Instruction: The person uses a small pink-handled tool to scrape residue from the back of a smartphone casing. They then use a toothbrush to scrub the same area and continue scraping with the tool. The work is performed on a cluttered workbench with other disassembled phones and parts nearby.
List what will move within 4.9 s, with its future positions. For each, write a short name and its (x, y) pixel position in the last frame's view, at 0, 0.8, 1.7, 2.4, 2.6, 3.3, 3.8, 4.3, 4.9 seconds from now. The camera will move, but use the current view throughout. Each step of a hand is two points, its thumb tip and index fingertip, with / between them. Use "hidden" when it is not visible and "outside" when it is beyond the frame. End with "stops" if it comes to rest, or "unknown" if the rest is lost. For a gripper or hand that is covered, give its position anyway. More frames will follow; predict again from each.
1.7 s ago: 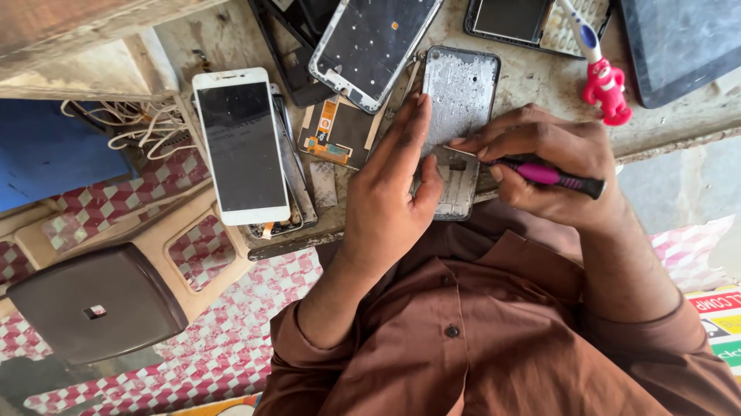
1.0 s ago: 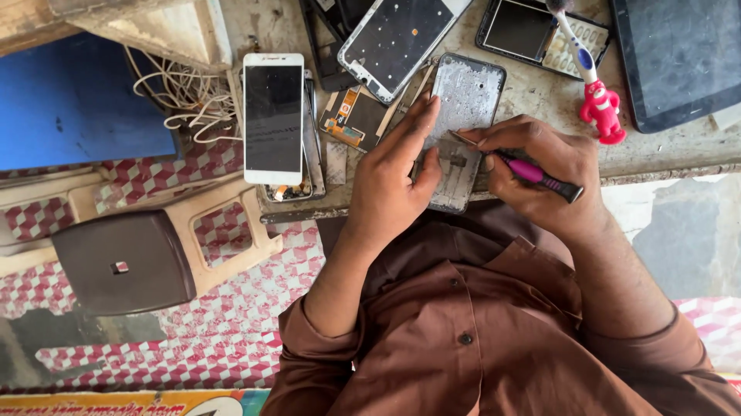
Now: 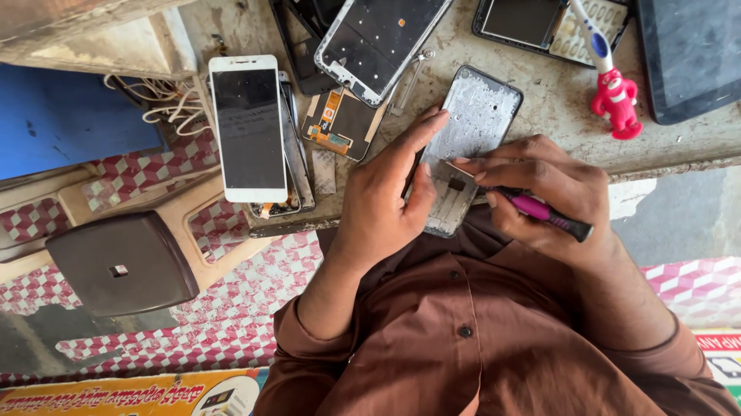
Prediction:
silver smartphone casing: (462, 150) (464, 132) (466, 140) (468, 140) (467, 140) (467, 139) (467, 142) stops
pink and black screwdriver: (526, 203) (528, 185) (527, 186) (527, 192) (523, 187) (524, 191) (524, 186) stops
right hand: (490, 189)/(489, 174) (491, 169)/(489, 163) (486, 176)/(489, 162) (489, 174)/(489, 165) (487, 173)/(491, 161) (486, 174)/(489, 165) (488, 170)/(492, 159) (483, 175)/(487, 169) (486, 174)/(488, 162)

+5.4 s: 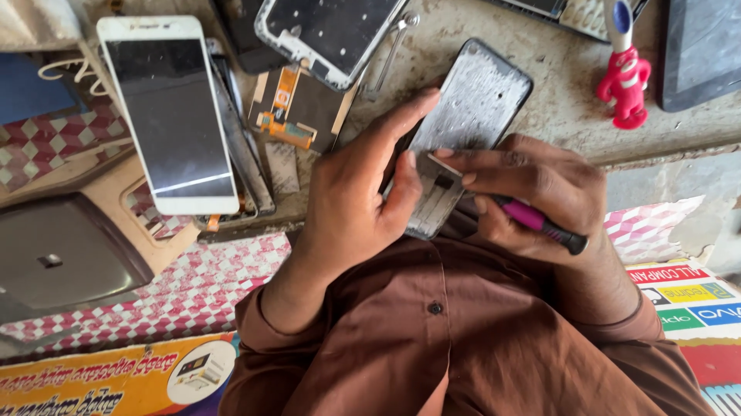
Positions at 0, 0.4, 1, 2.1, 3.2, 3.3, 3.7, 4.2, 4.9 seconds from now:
silver smartphone casing: (459, 139) (456, 156) (443, 152) (455, 138) stops
pink and black screwdriver: (515, 209) (521, 222) (507, 211) (551, 161) (552, 159) (548, 167) (556, 155) (563, 152) (658, 137)
left hand: (409, 154)/(421, 98) (410, 165)/(426, 118) (415, 162)/(417, 119) (418, 156)/(423, 109) (415, 147)/(424, 109) (415, 147)/(424, 108) (414, 146)/(425, 104) (416, 146)/(425, 107) (421, 155)/(411, 107)
right hand: (475, 177)/(484, 172) (486, 196)/(490, 186) (467, 186)/(476, 176) (499, 127)/(520, 120) (500, 124)/(518, 121) (498, 134)/(515, 129) (504, 124)/(529, 122) (510, 120)/(530, 119) (675, 148)/(645, 112)

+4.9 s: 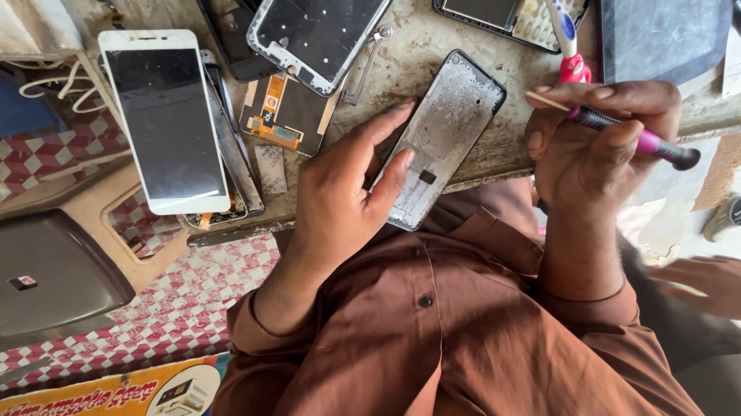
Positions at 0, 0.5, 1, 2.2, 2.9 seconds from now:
silver smartphone casing: (440, 139) (428, 116) (433, 102) (450, 45) (491, 67)
pink and black screwdriver: (619, 131) (618, 154) (596, 148) (527, 199) (561, 172)
left hand: (410, 153)/(400, 107) (399, 156)/(377, 111) (440, 176)/(395, 114) (455, 170)/(416, 125) (456, 186)/(434, 136)
right hand: (634, 139)/(607, 109) (616, 192)/(616, 116) (594, 154)/(575, 107) (492, 191)/(492, 170) (535, 166)/(541, 125)

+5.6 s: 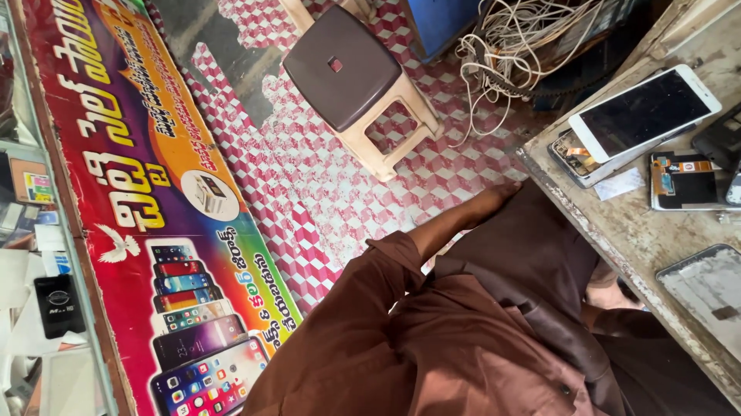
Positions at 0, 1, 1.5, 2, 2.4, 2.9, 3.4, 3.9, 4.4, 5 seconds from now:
silver smartphone casing: (729, 310) (651, 289) (704, 306) (727, 306) (734, 308) (725, 330) (703, 315) (700, 277) (695, 281) (676, 263)
left hand: (513, 182)/(522, 184) (470, 147)/(466, 145) (602, 232)/(625, 220) unknown

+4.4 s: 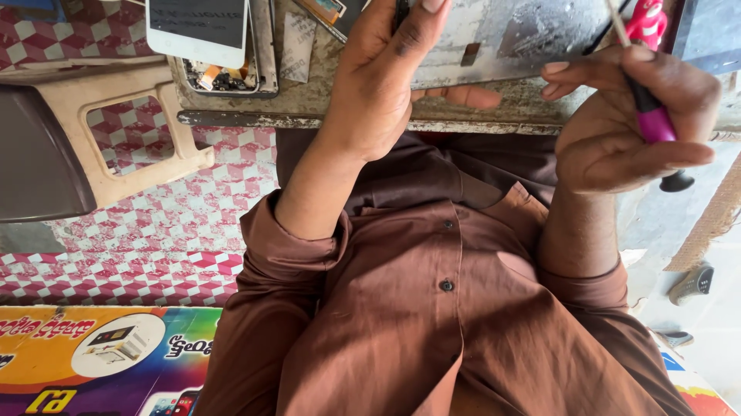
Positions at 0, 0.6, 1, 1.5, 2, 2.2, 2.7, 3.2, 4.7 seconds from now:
silver smartphone casing: (509, 32) (513, 25) (511, 24) (505, 27) (506, 33) (506, 38) (507, 28) (494, 12) outside
pink and black screwdriver: (648, 106) (582, 115) (578, 110) (582, 106) (578, 116) (569, 117) (580, 98) (551, 91) (560, 100)
left hand: (420, 11)/outside outside outside outside (443, 33)/outside (441, 44)/(458, 13) (436, 32)/(455, 12) (441, 10)/outside outside
right hand: (703, 168)/(647, 60) (560, 86)/(566, 70) (542, 63)/(555, 62) (559, 60)/(566, 56) (533, 89)/(568, 68) (524, 83)/(552, 73) (541, 58)/(563, 52) (524, 43)/(542, 34) (527, 65)/(561, 45)

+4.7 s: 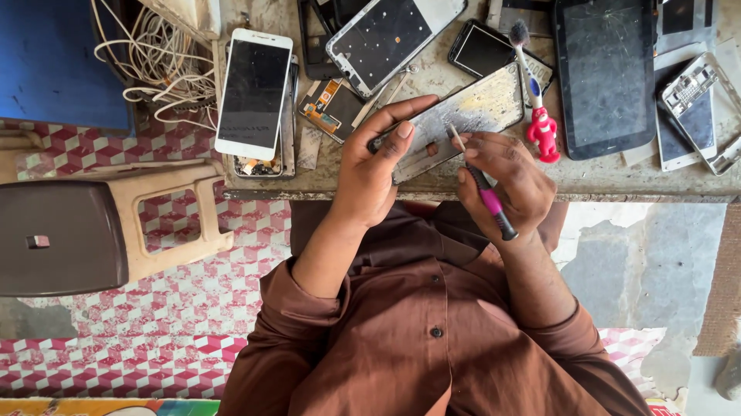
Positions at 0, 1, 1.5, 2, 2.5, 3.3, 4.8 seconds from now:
pink and black screwdriver: (483, 187) (483, 187) (485, 184) (503, 178) (495, 183) stops
left hand: (408, 126)/(429, 103) (412, 121)/(429, 102) (412, 123)/(429, 104) (414, 125)/(430, 105) (415, 125)/(432, 106) (414, 121)/(431, 104) (422, 122)/(437, 105)
right hand: (460, 164)/(475, 154) (458, 156)/(464, 149) (458, 149)/(463, 146) (469, 149)/(477, 145) stops

